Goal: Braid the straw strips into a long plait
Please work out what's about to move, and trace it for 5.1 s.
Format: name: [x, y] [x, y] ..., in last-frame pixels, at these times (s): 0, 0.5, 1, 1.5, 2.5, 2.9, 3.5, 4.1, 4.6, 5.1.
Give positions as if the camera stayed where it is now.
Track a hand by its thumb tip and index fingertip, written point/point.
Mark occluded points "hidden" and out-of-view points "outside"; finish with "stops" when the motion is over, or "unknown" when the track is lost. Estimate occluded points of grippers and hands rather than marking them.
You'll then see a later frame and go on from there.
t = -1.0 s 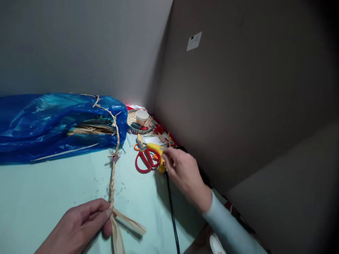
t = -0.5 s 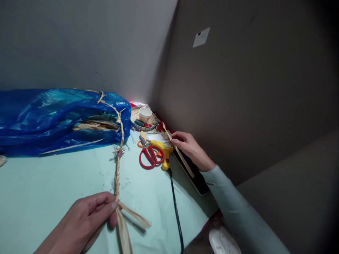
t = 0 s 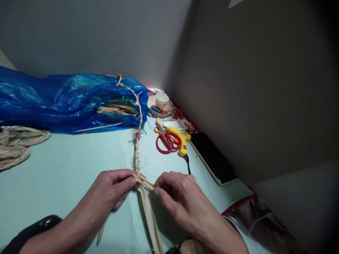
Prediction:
single straw strip: [148, 185] [146, 183] [146, 184] [147, 182] [146, 177] hidden hidden hidden hidden hidden
left hand: [143, 177]/[143, 185] [143, 178]/[142, 181] [144, 180]/[142, 182] [144, 176]/[141, 187] [143, 173]/[140, 189] [143, 177]/[145, 183] [140, 177]/[142, 178] [134, 177]/[133, 178] [128, 215]/[145, 196] [142, 178]/[140, 183]
right hand: [155, 189]/[155, 198] [154, 187]/[157, 196] [152, 194]/[157, 203] [151, 186]/[147, 194] [157, 185]/[160, 194] [137, 205]/[130, 197] [133, 176]/[134, 188] [131, 178]/[133, 191] [133, 178]/[135, 192] [135, 179]/[136, 186]

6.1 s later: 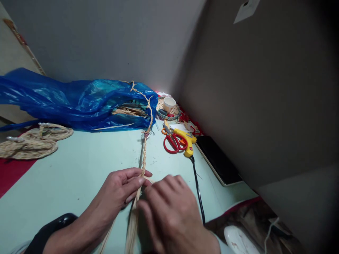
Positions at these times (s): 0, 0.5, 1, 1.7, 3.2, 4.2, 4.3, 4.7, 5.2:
left hand: [154, 176]/[153, 177] [152, 177]/[147, 166] [139, 178]/[138, 190] [141, 197]/[147, 194] [153, 184]/[149, 185] [141, 218]/[155, 197] [143, 212]/[154, 201] [159, 180]/[154, 189] [152, 184]/[150, 196]
right hand: [144, 197]/[143, 196] [145, 172]/[141, 175] [145, 177]/[152, 196] [143, 180]/[141, 198] [147, 178]/[143, 187] [146, 182]/[141, 189] [147, 181]/[143, 189] [151, 181]/[137, 186] [157, 193]/[152, 199]

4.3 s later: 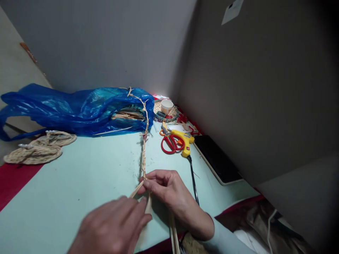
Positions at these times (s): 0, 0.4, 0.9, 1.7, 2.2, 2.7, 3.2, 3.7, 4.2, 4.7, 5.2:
left hand: [137, 211]/[149, 200] [154, 180]/[150, 189] [147, 184]/[146, 196] [145, 188]/[145, 182] [139, 191]/[133, 210] [141, 192]/[143, 199] [151, 189]/[148, 201] [152, 187]/[139, 199] [147, 188]/[141, 200] [142, 190]/[131, 215] [134, 213]/[144, 206]
right hand: [140, 180]/[137, 189] [146, 181]/[131, 186] [152, 192]/[148, 199] [138, 181]/[137, 190] [141, 184]/[141, 194] [141, 185]/[145, 191] [148, 185]/[145, 194] [153, 193]/[151, 204] [140, 211]/[140, 211] [141, 184]/[141, 200] [141, 187]/[133, 200]

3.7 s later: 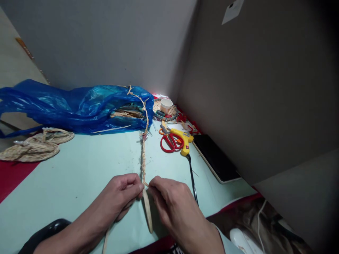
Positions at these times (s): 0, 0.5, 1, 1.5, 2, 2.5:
left hand: [151, 185]/[138, 196] [147, 185]/[140, 197] [141, 187]/[130, 212] [133, 210]/[143, 204] [150, 183]/[150, 183] [149, 185]/[150, 190]
right hand: [153, 191]/[150, 201] [140, 208]/[139, 209] [140, 182]/[140, 198] [140, 184]/[132, 197] [146, 183]/[145, 207] [148, 193]/[144, 195]

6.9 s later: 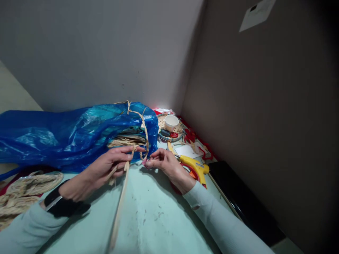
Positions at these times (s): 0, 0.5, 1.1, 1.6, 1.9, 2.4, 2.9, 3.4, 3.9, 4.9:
braided straw plait: [146, 138] [165, 110] [156, 144] [154, 144] [155, 144] [154, 146] stops
left hand: [137, 157]/[143, 151] [158, 128]/[163, 113] [142, 169]/[138, 174] [142, 163]/[142, 172] [143, 167]/[146, 172] [141, 164]/[145, 166] [142, 166]/[146, 167] [140, 165]/[144, 164] [140, 166]/[145, 167] [143, 163]/[143, 168]

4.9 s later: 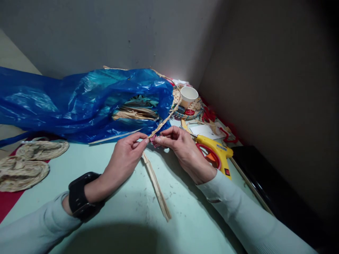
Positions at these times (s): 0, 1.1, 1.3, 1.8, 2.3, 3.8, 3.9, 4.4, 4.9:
braided straw plait: [166, 121] [165, 132] [165, 130] [167, 133] [166, 134] [166, 134] stops
small pink binder clip: [153, 139] [161, 149] stops
left hand: [152, 139]/[152, 144] [162, 162]/[156, 172] [163, 163]/[157, 172] [161, 166]/[156, 174] [165, 170]/[167, 166] [164, 174]/[167, 162] [164, 173]/[166, 160] [162, 177]/[163, 166] [150, 174]/[145, 190]
right hand: [150, 138]/[162, 136] [167, 153]/[166, 146] [164, 162]/[160, 163] [164, 170]/[158, 174] [169, 161]/[168, 171] [171, 164]/[170, 167] [175, 161]/[170, 166] [159, 173]/[159, 182] [156, 174]/[157, 180]

